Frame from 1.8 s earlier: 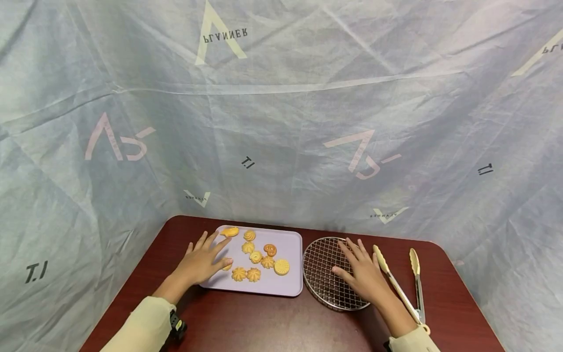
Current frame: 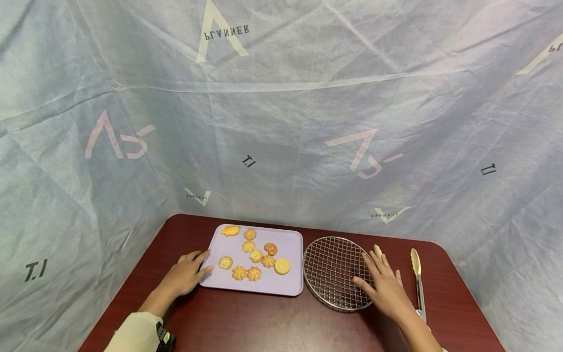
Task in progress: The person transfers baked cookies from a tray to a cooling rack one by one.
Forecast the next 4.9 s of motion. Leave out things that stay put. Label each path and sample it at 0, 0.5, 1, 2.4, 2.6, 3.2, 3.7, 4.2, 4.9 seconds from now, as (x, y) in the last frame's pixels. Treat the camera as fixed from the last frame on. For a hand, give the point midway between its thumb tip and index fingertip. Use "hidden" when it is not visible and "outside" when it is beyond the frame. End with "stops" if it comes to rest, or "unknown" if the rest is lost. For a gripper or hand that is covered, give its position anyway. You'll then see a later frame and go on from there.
right hand: (360, 265) (369, 270) (379, 275) (408, 293) (409, 295) (408, 293) (413, 290) (413, 288) (408, 279)

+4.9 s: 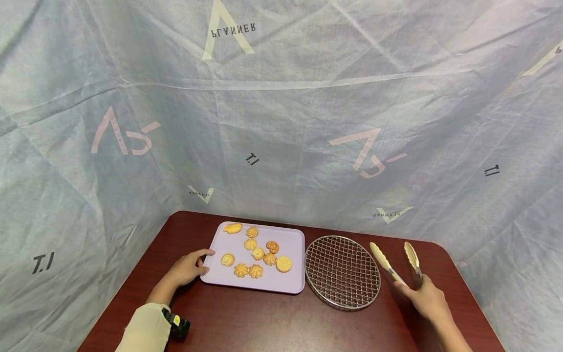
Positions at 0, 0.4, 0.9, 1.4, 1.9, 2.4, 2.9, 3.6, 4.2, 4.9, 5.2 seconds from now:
metal tongs with cream tips: (408, 278) (404, 276) (395, 275) (386, 275) (373, 274) (364, 275) (355, 278) (344, 283) (337, 283) (326, 282) (323, 281)
right hand: (409, 279) (403, 280) (394, 277) (383, 277) (369, 278) (365, 277) (355, 281) (343, 284) (335, 285) (327, 285) (325, 284)

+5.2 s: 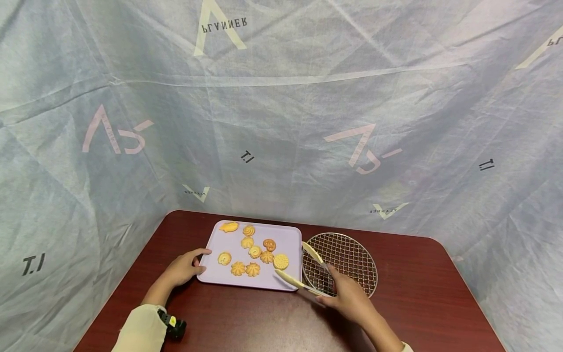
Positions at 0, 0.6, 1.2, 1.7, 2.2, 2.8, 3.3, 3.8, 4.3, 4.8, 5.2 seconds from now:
metal tongs with cream tips: (319, 279) (314, 278) (312, 278) (312, 278) (312, 278) (312, 277) (313, 276) (315, 274) (319, 270) (325, 268) (330, 266)
plain round yellow cookie: (281, 261) (281, 261) (281, 261) (281, 261) (281, 260) (282, 260) (284, 258) (286, 255) (291, 251) (298, 248) (302, 245)
right hand: (322, 282) (317, 280) (315, 280) (313, 280) (313, 281) (315, 281) (316, 280) (318, 277) (323, 274) (328, 272) (333, 271)

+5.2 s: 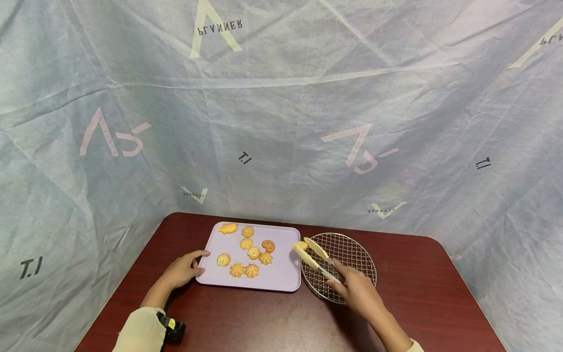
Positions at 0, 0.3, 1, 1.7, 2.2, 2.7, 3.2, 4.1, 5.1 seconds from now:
metal tongs with cream tips: (328, 266) (332, 265) (341, 264) (343, 266) (345, 268) (346, 270) (347, 270) (335, 268) (317, 270)
plain round yellow cookie: (301, 245) (305, 244) (315, 242) (319, 244) (320, 246) stops
right hand: (331, 271) (336, 269) (345, 267) (348, 269) (348, 271) (350, 274) (351, 274) (340, 272) (320, 273)

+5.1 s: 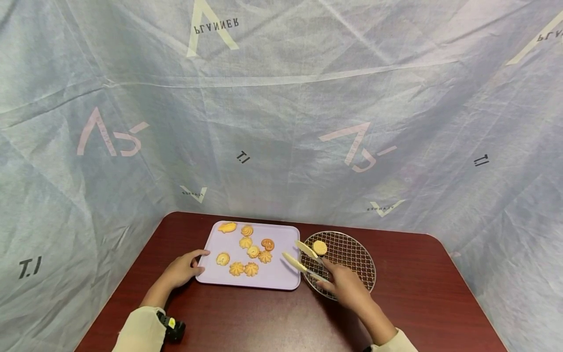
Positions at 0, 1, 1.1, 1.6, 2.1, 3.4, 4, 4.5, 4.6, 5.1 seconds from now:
metal tongs with cream tips: (316, 268) (301, 270) (299, 270) (294, 270) (292, 270) (300, 270) (307, 269) (311, 269) (313, 269) (322, 268)
flower-shaped golden cookie: (265, 256) (265, 256) (265, 256) (265, 256) (265, 256) (274, 253) (280, 252) (285, 250) (287, 250) (294, 250)
right hand: (320, 271) (304, 273) (303, 273) (296, 273) (295, 273) (303, 272) (310, 272) (315, 273) (317, 273) (325, 273)

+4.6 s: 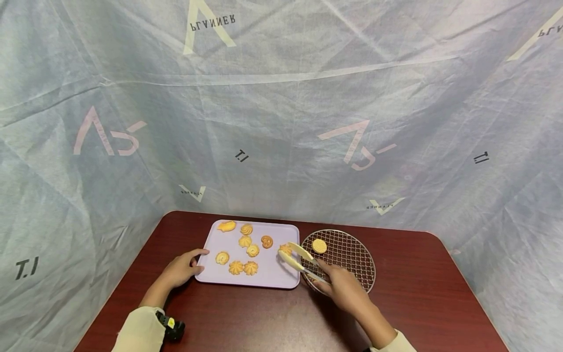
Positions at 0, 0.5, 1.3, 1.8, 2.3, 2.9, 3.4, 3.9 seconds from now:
metal tongs with cream tips: (312, 268) (321, 267) (336, 266) (347, 266) (357, 266) (359, 269) stops
flower-shaped golden cookie: (286, 249) (293, 249) (309, 246) (321, 244) (332, 245) (334, 248) stops
right hand: (316, 272) (324, 271) (340, 271) (352, 271) (360, 271) stops

